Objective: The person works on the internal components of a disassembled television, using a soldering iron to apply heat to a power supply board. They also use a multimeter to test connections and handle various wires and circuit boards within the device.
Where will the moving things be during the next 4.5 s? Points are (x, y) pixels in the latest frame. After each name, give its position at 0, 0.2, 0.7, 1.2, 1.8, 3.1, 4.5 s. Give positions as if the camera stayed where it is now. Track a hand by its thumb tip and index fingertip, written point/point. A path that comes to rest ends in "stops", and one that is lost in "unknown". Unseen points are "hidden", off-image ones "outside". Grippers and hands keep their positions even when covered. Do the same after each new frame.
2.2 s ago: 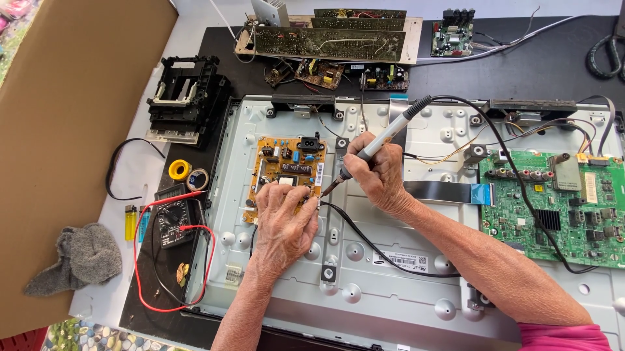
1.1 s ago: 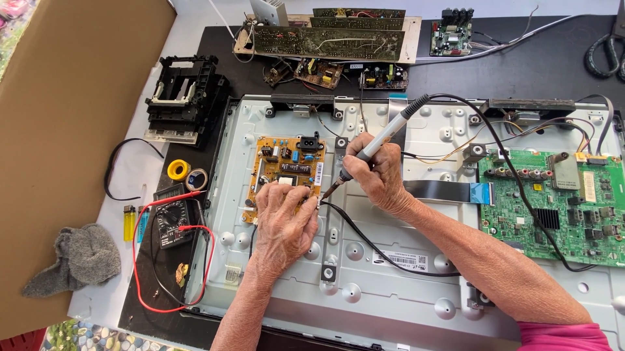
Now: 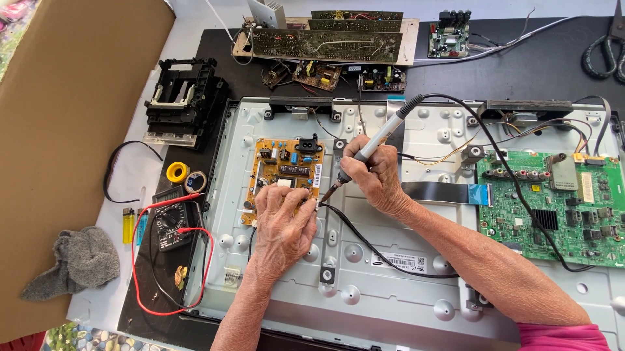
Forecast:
left hand: (314, 208)/(314, 202) (314, 209)/(314, 203) (314, 209)/(314, 202) (314, 208)/(313, 203) (314, 207)/(315, 202) (314, 207)/(314, 202) (292, 199)/(295, 195)

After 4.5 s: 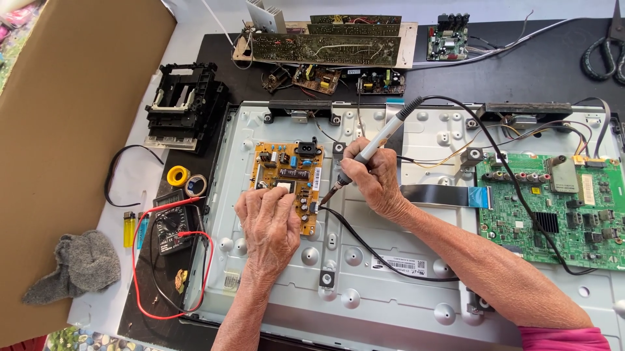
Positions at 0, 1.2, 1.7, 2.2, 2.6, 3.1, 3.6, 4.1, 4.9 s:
grey soldering iron with black cord: (377, 142) (375, 152) (375, 151) (372, 156) (377, 152) (373, 147) (371, 159) (354, 165) (356, 168)
left hand: (291, 203)/(294, 199) (277, 201)/(283, 193) (278, 204)/(284, 193) (278, 203)/(284, 193) (279, 203)/(285, 193) (286, 203)/(281, 181) (286, 193)/(286, 184) stops
right hand: (344, 158)/(347, 167) (337, 161)/(339, 166) (336, 161)/(341, 165) (331, 167)/(337, 168) (339, 160)/(343, 165) (336, 162)/(336, 162) (325, 171)/(329, 161) (313, 179)/(316, 171) (315, 182)/(317, 174)

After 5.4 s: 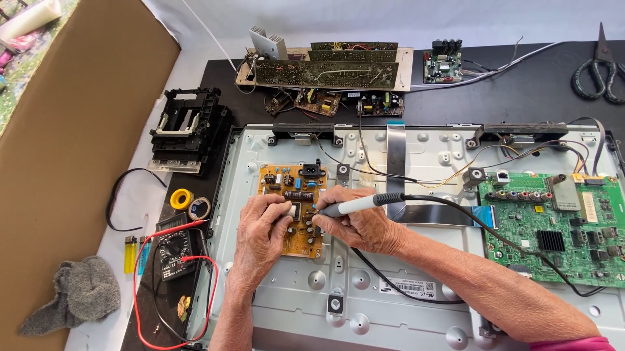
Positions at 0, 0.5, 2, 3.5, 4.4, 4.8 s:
grey soldering iron with black cord: (354, 206) (357, 197) (357, 203) (355, 201) (359, 189) (358, 190)
right hand: (315, 213)/(318, 206) (317, 208)/(320, 199) (316, 212)/(322, 202) (315, 209)/(317, 201) (316, 199)/(320, 190) (315, 200)/(319, 191)

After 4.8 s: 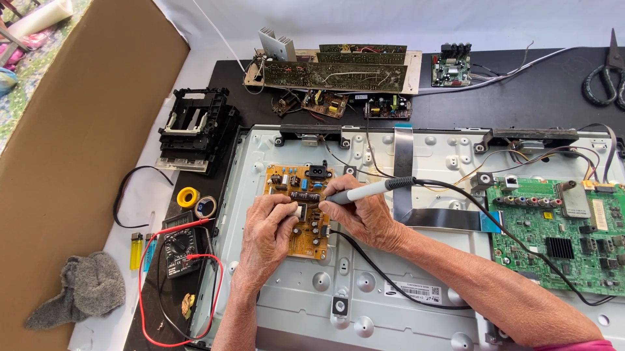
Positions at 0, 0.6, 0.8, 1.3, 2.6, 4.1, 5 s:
grey soldering iron with black cord: (364, 192) (362, 193) (363, 193) (363, 192) (365, 191) (368, 175) (369, 178)
left hand: (297, 215)/(298, 209) (297, 215)/(298, 209) (297, 215)/(298, 209) (297, 215)/(298, 209) (297, 215)/(298, 209) (296, 215)/(272, 193) (285, 214)/(270, 193)
right hand: (321, 201)/(325, 193) (323, 204)/(325, 197) (323, 205)/(326, 201) (323, 204)/(324, 196) (326, 205)/(323, 195) (327, 186)/(331, 185) (325, 191)/(329, 191)

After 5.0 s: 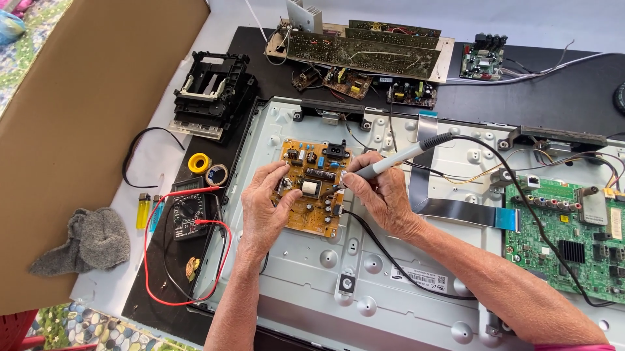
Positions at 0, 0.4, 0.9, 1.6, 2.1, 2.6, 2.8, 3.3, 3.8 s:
grey soldering iron with black cord: (393, 161) (390, 161) (390, 162) (393, 158) (395, 160) (396, 160) (398, 160) (395, 161) (408, 137)
left hand: (302, 188)/(289, 166) (302, 188)/(289, 166) (300, 189)/(287, 164) (284, 182)/(282, 167) (280, 182)/(283, 169) stops
right hand: (346, 169)/(349, 170) (346, 168)/(349, 167) (347, 170)/(350, 169) (349, 165)/(353, 165) (351, 168)/(356, 165) (351, 167)/(355, 165) (352, 167)/(356, 164) (350, 168)/(353, 164) (360, 145)/(361, 145)

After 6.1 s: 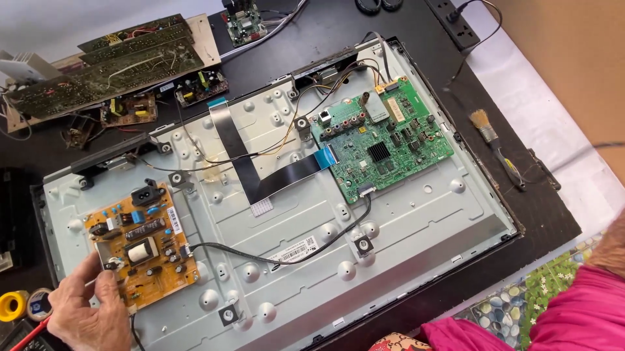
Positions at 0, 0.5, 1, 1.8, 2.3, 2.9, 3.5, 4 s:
grey soldering iron with black cord: hidden hidden hidden (118, 162) (115, 178) (110, 191) (114, 191) (100, 202)

